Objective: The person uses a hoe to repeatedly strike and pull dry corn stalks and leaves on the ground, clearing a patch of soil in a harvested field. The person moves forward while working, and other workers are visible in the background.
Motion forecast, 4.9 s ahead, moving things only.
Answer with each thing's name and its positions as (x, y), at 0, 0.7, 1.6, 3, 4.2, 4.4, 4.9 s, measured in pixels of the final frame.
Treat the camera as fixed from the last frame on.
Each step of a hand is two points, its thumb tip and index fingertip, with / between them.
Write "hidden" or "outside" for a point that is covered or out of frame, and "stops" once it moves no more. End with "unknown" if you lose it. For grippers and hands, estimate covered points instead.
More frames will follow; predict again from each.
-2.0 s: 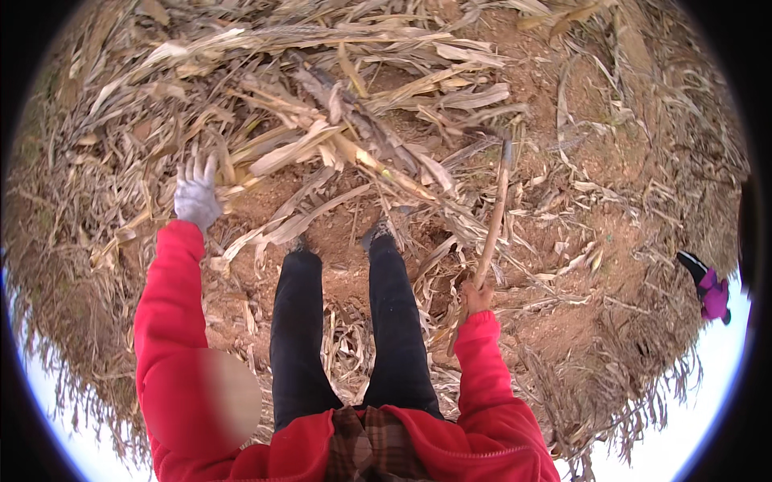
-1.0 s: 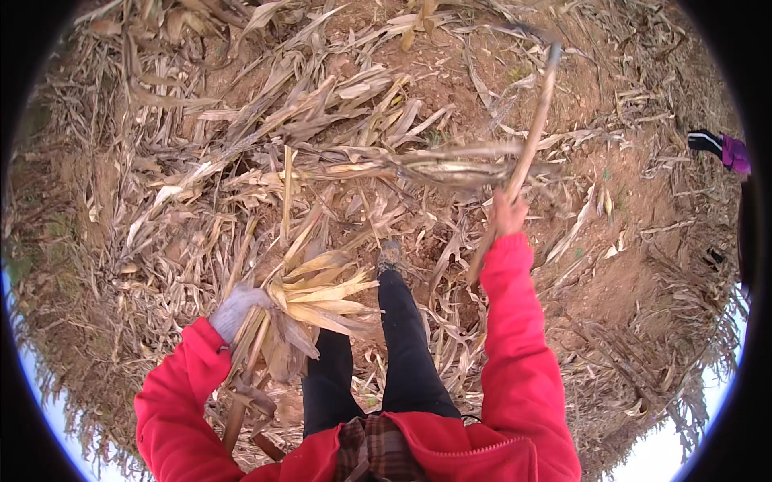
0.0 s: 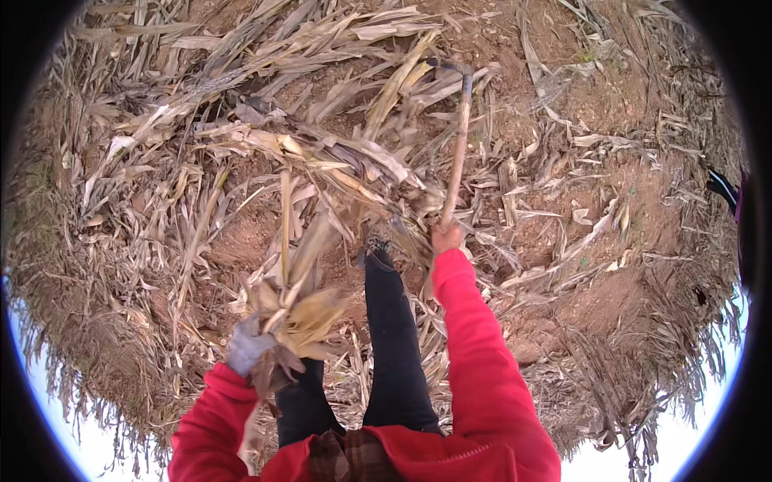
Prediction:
wooden-handled sickle: (458, 163) (459, 171) (470, 157) (406, 255) (176, 291) (176, 283) (214, 326)
bunch of dry corn stalks with husks: (280, 323) (294, 304) (319, 322) (253, 422) (440, 446) (459, 437) (517, 423)
left hand: (276, 334)/(273, 312) (283, 297)/(297, 260) (327, 285)/(332, 284) (277, 446)/(266, 439) (413, 441)/(410, 439) (429, 433)/(427, 429) (486, 421)/(490, 418)
right hand: (437, 216)/(447, 212) (438, 209)/(446, 207) (450, 214)/(463, 211) (422, 324)/(431, 329) (234, 275)/(228, 270) (222, 258)/(215, 253) (243, 302)/(236, 298)

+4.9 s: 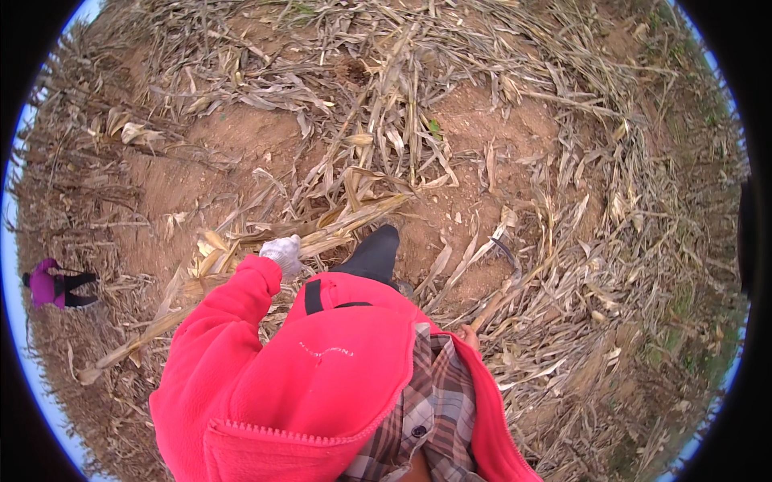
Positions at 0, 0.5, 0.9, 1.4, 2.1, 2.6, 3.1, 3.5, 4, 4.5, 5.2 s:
wooden-handled sickle: (493, 306) (477, 273) (481, 270) (477, 238) (451, 193) (385, 202) (356, 227) (461, 176) (487, 235) (457, 225) (443, 183)
bunch of dry corn stalks with husks: (268, 255) (265, 250) (197, 168) (172, 51) hidden hidden hidden hidden hidden hidden hidden
dry corn stalk with husk and long leaves: hidden hidden hidden hidden hidden (330, 163) (229, 253) (180, 264) (246, 189) (269, 222) (223, 93)
left hand: (299, 260)/(292, 247) (292, 251)/(283, 235) (211, 170)/(217, 165) (177, 60)/(187, 47) (261, 144)/(267, 134) (288, 183)/(264, 167) (263, 213)/(268, 219) (141, 194)/(160, 183) (297, 153)/(299, 156) (316, 189)/(316, 187) (173, 36)/(172, 37)
right hand: (461, 324)/(462, 330) (457, 301)/(459, 308) (454, 304)/(455, 309) (454, 270)/(454, 275) (446, 228)/(449, 232) (409, 243)/(411, 239) (417, 276)/(417, 269) (469, 230)/(472, 226) (484, 286)/(486, 284) (460, 271)/(464, 271) (442, 236)/(445, 235)

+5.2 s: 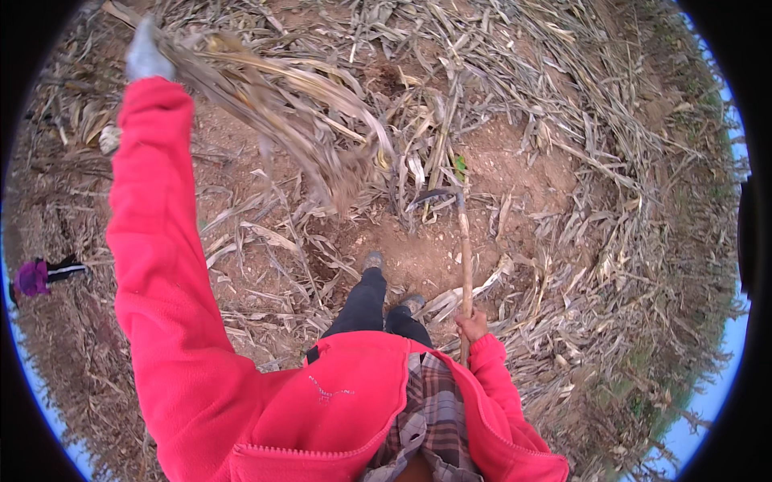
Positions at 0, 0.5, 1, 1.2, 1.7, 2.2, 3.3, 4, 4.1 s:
wooden-handled sickle: (467, 263) (472, 293) (477, 305) (485, 334) (456, 382) (448, 365) (421, 394) (416, 375) (421, 378)
dry corn stalk with husk and long leaves: (229, 84) (283, 76) (283, 76) (283, 76) hidden hidden hidden hidden hidden
thin yellowish corn stalk: hidden hidden hidden hidden hidden hidden (438, 333) (436, 322) (437, 318)
left hand: (165, 27)/(164, 24) (293, 220)/(300, 212) (324, 222)/(322, 215) (362, 233)/(361, 225) (349, 268)/(346, 257) (409, 331)/(409, 319) (431, 343)/(431, 333) (431, 330)/(434, 323) (432, 325)/(435, 318)
right hand: (454, 317)/(457, 316) (451, 340)/(453, 340) (444, 347)/(448, 342) (442, 364)/(445, 363) (440, 377)/(436, 378) (441, 356)/(436, 355) (389, 393)/(389, 394) (398, 364)/(396, 365) (404, 367)/(402, 369)

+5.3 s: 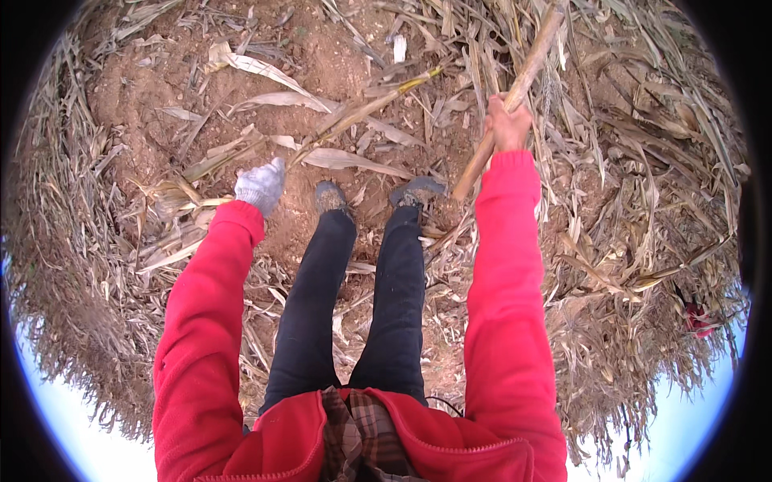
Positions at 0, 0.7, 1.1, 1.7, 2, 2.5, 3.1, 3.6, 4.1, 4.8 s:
wooden-handled sickle: (528, 72) (434, 134) outside (289, 51) (187, 140) (191, 149) (208, 94) (152, 174) (131, 127) hidden
thin yellowish corn stalk: (280, 169) (226, 261) (243, 360) (289, 472) outside (267, 474) (170, 426) (182, 426) hidden hidden
left hand: (275, 172)/(273, 170) (220, 295)/(208, 295) (245, 391)/(235, 383) outside outside outside (173, 450)/(170, 450) (222, 423)/(216, 414) (208, 425)/(205, 420) (100, 407)/(96, 397)
right hand: (483, 113)/(486, 113) (409, 228)/(419, 226) (425, 94)/(443, 95) (348, 126)/(360, 120) (260, 181)/(267, 170) (274, 185)/(280, 176) (290, 162)/(302, 159) (242, 232)/(253, 227) (217, 169)/(225, 157) outside

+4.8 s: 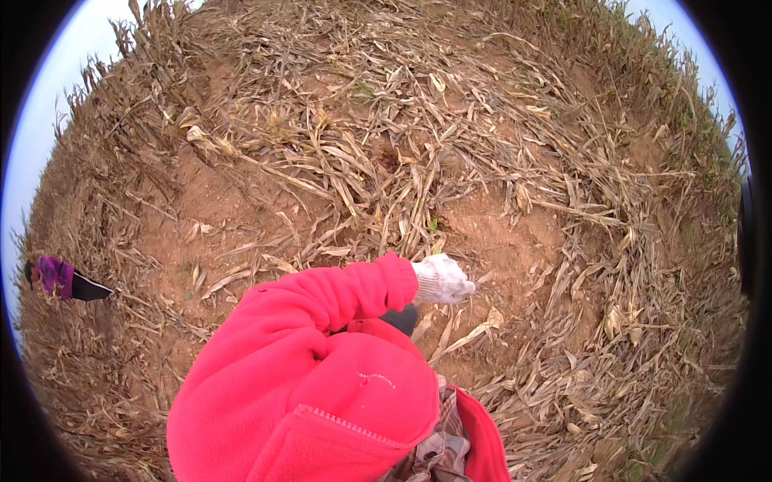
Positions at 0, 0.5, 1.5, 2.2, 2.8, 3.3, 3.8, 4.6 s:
wooden-handled sickle: hidden hidden hidden (500, 363) hidden hidden (537, 363) (437, 426)
left hand: (460, 299)/(462, 290) (528, 306)/(530, 300) (548, 254)/(540, 250) (534, 283)/(530, 277) (508, 279)/(500, 274) (508, 291)/(506, 290) (509, 301)/(506, 296) (478, 334)/(471, 329)
right hand: (500, 397)/(496, 403) (510, 358)/(507, 364) (532, 323)/(530, 328) (485, 362)/(483, 367) (533, 353)/(529, 355) (528, 351)/(524, 356) (513, 362)/(508, 365) (390, 416)/(390, 421)

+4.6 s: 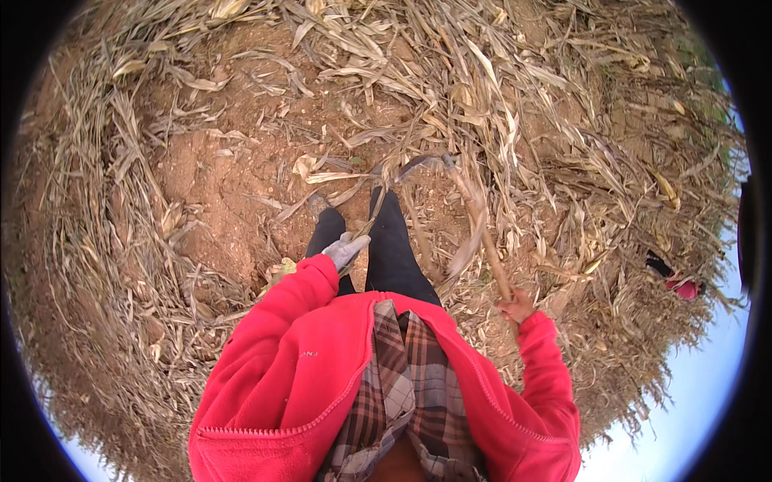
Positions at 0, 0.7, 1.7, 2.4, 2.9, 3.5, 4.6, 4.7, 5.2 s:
wooden-handled sickle: (481, 229) (475, 182) (405, 330) (331, 378) (318, 375) (302, 421) (397, 402) (408, 404) (446, 360)
long withered corn leaf strip: (392, 178) (255, 220) (446, 395) (444, 442) (420, 458) hidden hidden hidden hidden
left hand: (363, 244)/(358, 243) (217, 315)/(218, 309) (356, 424)/(368, 418) (425, 442)/(442, 428) (450, 454)/(451, 457) (388, 449)/(384, 458) (385, 327)/(394, 333) (386, 328)/(396, 332) (425, 392)/(427, 389)
right hand: (494, 304)/(496, 292) (449, 217)/(452, 218) (364, 337)/(363, 338) (310, 363)/(306, 362) (284, 366)/(283, 366) (280, 402)/(278, 401) (346, 382)/(346, 384) (352, 383)/(352, 385) (365, 366)/(373, 376)

